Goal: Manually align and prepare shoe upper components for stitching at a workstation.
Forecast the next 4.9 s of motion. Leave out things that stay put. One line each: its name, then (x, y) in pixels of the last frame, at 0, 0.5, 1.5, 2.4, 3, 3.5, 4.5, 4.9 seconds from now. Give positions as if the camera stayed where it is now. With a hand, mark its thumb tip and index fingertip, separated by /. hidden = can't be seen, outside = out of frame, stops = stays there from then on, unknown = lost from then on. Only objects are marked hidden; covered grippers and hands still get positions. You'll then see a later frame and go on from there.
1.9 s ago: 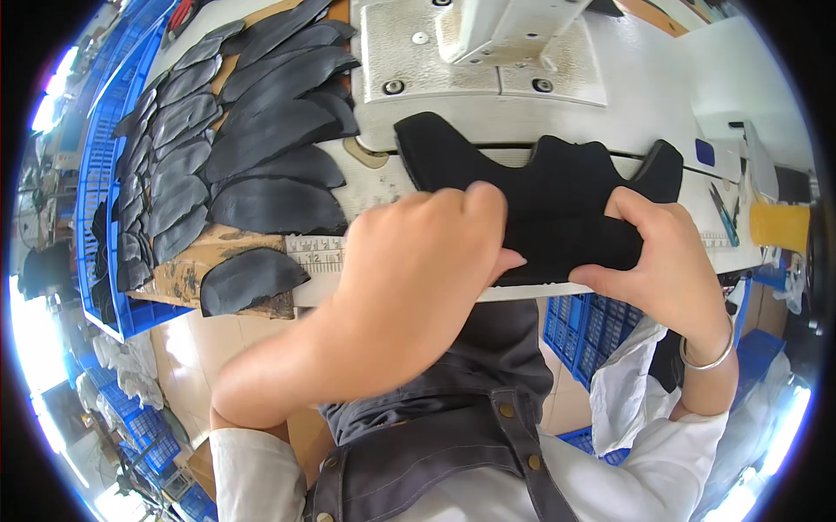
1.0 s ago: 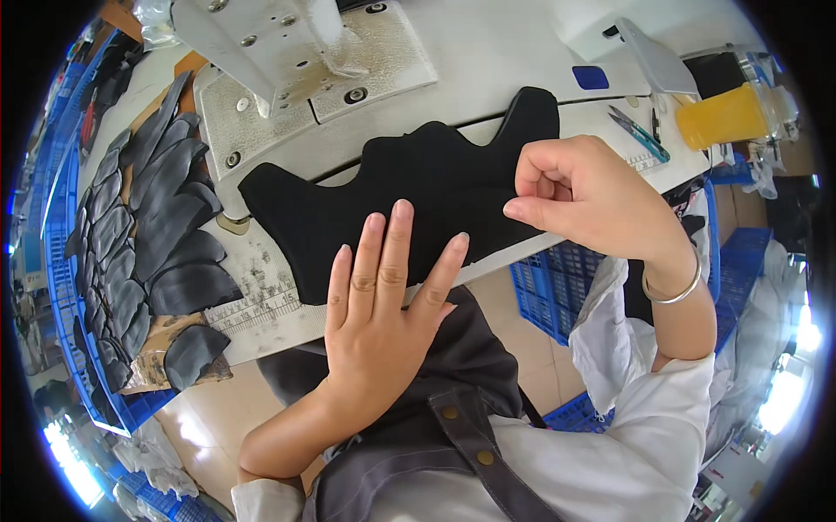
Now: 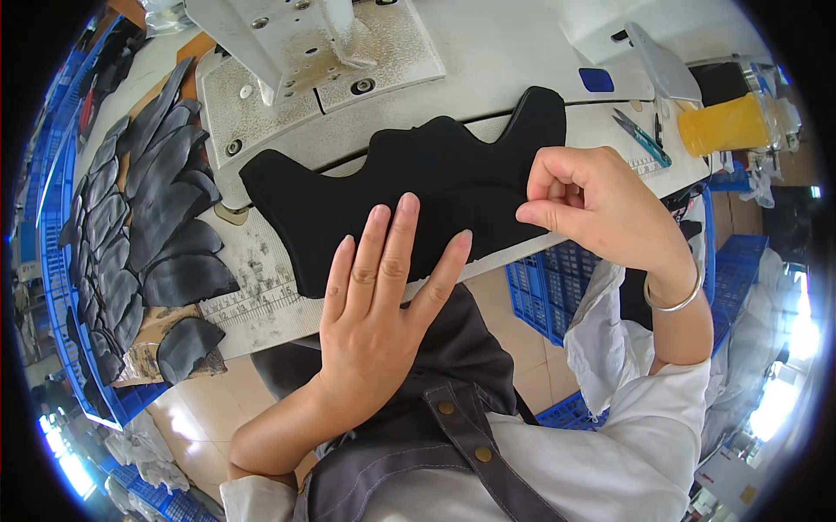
black shoe upper panel: (421, 183) (421, 183) outside (204, 28) stops
small curved black reinforcement piece: (477, 218) (464, 236) hidden hidden hidden hidden hidden hidden
small curved black reinforcement piece: (188, 347) (188, 347) (188, 347) (201, 349) (183, 359) (356, 297) (433, 234) (433, 235)
left hand: (417, 300)/(455, 237) (435, 296)/(446, 233) (112, 55)/(113, 19) (219, 369)/(196, 357) (232, 383)/(211, 372) (296, 314)/(273, 291) (398, 258)/(337, 261) (399, 259)/(340, 260)
right hand: (524, 216)/(551, 211) (494, 262)/(470, 186) (460, 228)/(434, 158) (406, 271)/(366, 247) (359, 343)/(306, 332) (417, 318)/(405, 286) (482, 245)/(464, 194) (479, 242)/(463, 193)

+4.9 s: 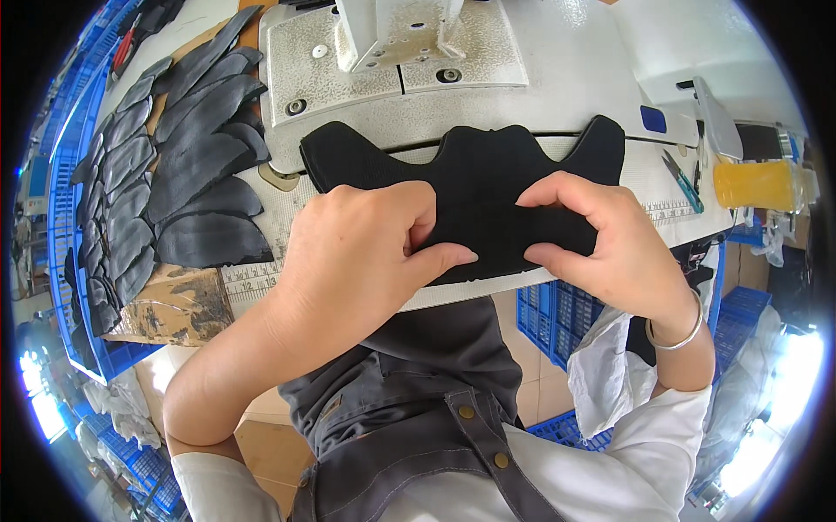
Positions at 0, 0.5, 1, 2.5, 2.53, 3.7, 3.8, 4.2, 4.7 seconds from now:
black shoe upper panel: (477, 183) (477, 183) (477, 183) (477, 183) (477, 183) (477, 183) (477, 183) (322, 173) outside
small curved black reinforcement piece: (494, 239) (490, 240) (482, 241) (529, 228) (528, 228) (514, 232) (514, 232) hidden hidden
left hand: (453, 256)/(396, 247) (435, 251)/(386, 245) (432, 253)/(391, 244) (478, 303)/(520, 239) (477, 304)/(519, 240) (488, 286)/(485, 176) (491, 276)/(484, 169) (297, 282)/(316, 137) outside

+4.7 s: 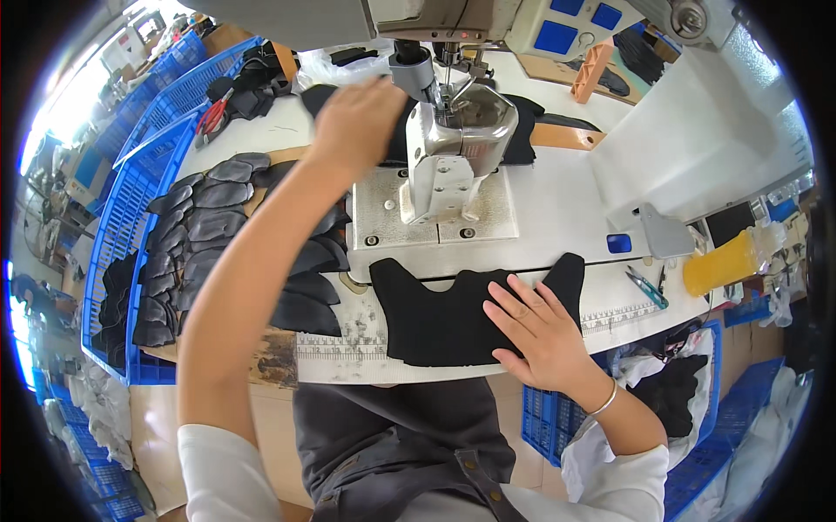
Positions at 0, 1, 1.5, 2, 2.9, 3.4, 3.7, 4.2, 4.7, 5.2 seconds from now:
black shoe upper panel: (408, 120) (385, 144) stops
small curved black reinforcement piece: hidden (300, 253) (299, 257) (261, 245) (329, 302) (474, 341) stops
left hand: (365, 126)/(386, 96) (323, 275)/(326, 243) (314, 268)/(329, 242) (241, 246)/(239, 215) (269, 292)/(279, 245) (446, 341)/(415, 342) (436, 344)/(409, 346) stops
right hand: (496, 354)/(488, 306) (513, 344)/(497, 301) (494, 332)/(476, 300) (344, 272)/(327, 239) (367, 350)/(360, 325) (512, 349)/(510, 332) (512, 346)/(511, 322) (512, 346)/(510, 318) (510, 349)/(506, 315) (505, 362)/(510, 310)

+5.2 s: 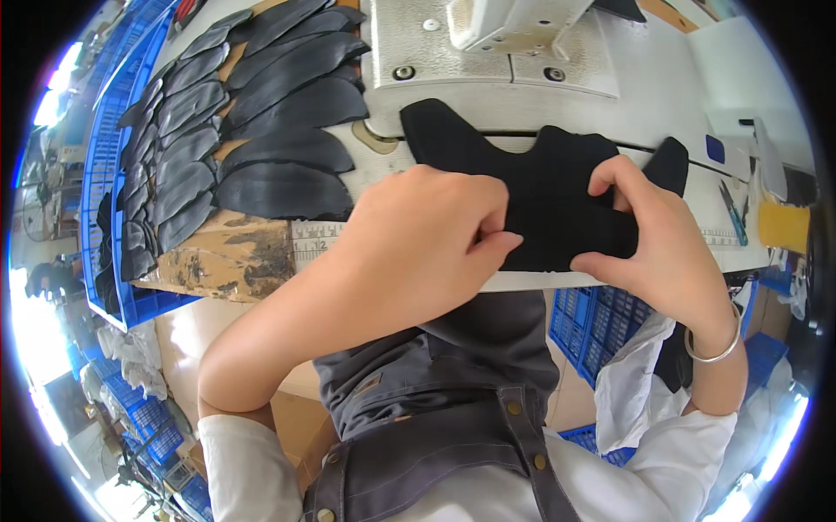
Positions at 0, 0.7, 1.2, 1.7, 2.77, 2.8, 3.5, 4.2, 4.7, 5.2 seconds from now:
black shoe upper panel: (549, 180) (549, 180) (549, 180) (549, 180) (549, 180) (549, 180) (549, 180) (386, 103) outside outside
small curved black reinforcement piece: (562, 235) (567, 234) (564, 233) (565, 233) (585, 232) (586, 231) (571, 218) hidden hidden hidden
left hand: (502, 239)/(471, 238) (519, 221)/(494, 204) (512, 227)/(483, 211) (506, 231)/(485, 213) (525, 309)/(567, 252) (525, 308)/(567, 252) (539, 288)/(550, 201) (171, 195)/(210, 42) outside (365, 40)/(355, 13)
right hand: (588, 267)/(606, 196) (590, 264)/(607, 193) (591, 261)/(608, 189) (588, 261)/(607, 190) (625, 246)/(652, 247) (626, 246)/(652, 247) (591, 262)/(604, 189) (596, 257)/(620, 189) (574, 253)/(574, 195) (585, 252)/(583, 202)

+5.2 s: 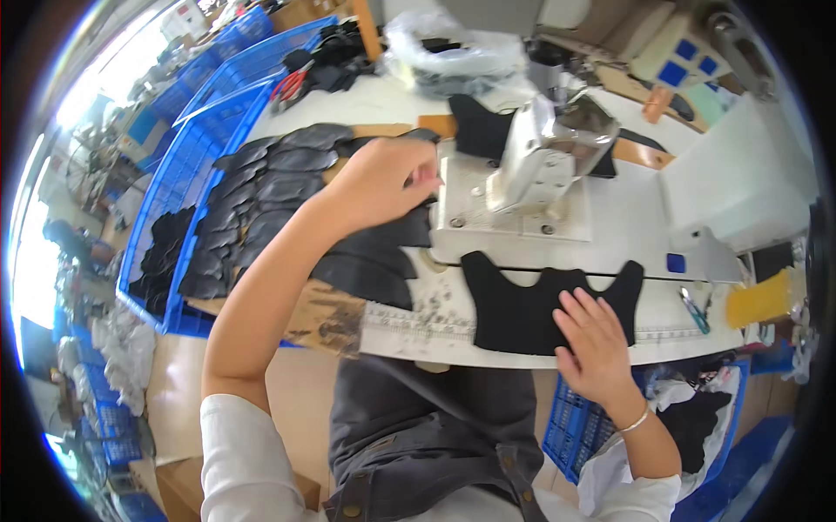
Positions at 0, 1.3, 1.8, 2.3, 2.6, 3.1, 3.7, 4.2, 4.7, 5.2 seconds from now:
small curved black reinforcement piece: (363, 279) (220, 216) (423, 334) (544, 326) (563, 334) (558, 336) (557, 336) (560, 337) (558, 337) (574, 332)
left hand: (436, 197)/(433, 174) (189, 218)/(183, 221) (392, 354)/(370, 312) (493, 328)/(495, 297) (533, 342)/(524, 325) (531, 347)/(510, 330) (525, 344)/(508, 327) (519, 342)/(499, 330) (516, 342)/(496, 330) (527, 405)/(559, 338)
right hand: (562, 350)/(560, 315) (441, 301)/(428, 279) (432, 342)/(430, 306) (573, 340)/(583, 316) (581, 351)/(594, 325) (577, 353)/(594, 326) (573, 357)/(592, 328) (576, 355)/(595, 325) (576, 355)/(596, 327) (583, 348)/(605, 327)

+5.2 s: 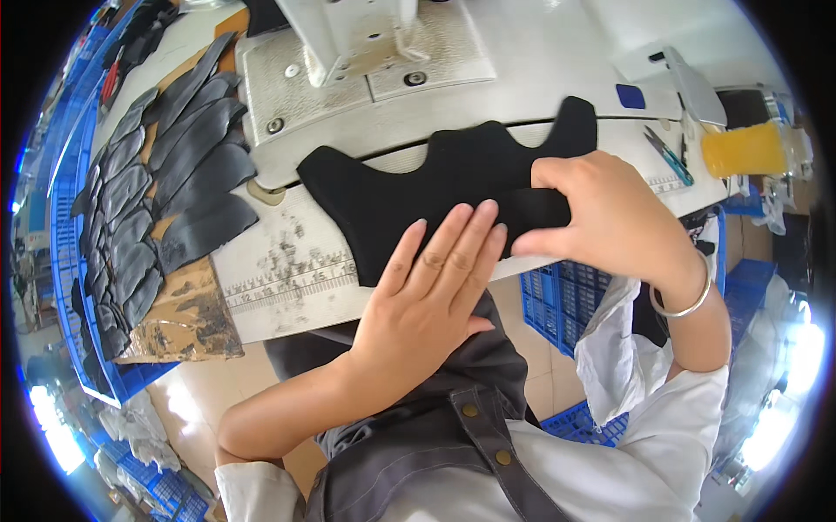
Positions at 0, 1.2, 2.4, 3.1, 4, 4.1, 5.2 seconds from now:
black shoe upper panel: (457, 180) (457, 180) outside outside stops
small curved black reinforcement piece: (516, 215) (524, 240) hidden hidden hidden hidden hidden
stack of black shoe upper panels: hidden hidden (724, 303) (677, 289) (748, 315) (753, 261) (306, 256)
left hand: (479, 330)/(494, 231) (476, 297)/(507, 225) (296, 20)/outside (113, 193)/(119, 210) (145, 246)/(147, 269) (180, 245)/(170, 262) (154, 245)/(151, 250)
right hand: (535, 235)/(560, 199) (546, 269)/(540, 222) (502, 214)/(509, 169) (647, 295)/(682, 293) (718, 351)/(737, 335) (729, 341)/(749, 306) (217, 346)/(171, 335)

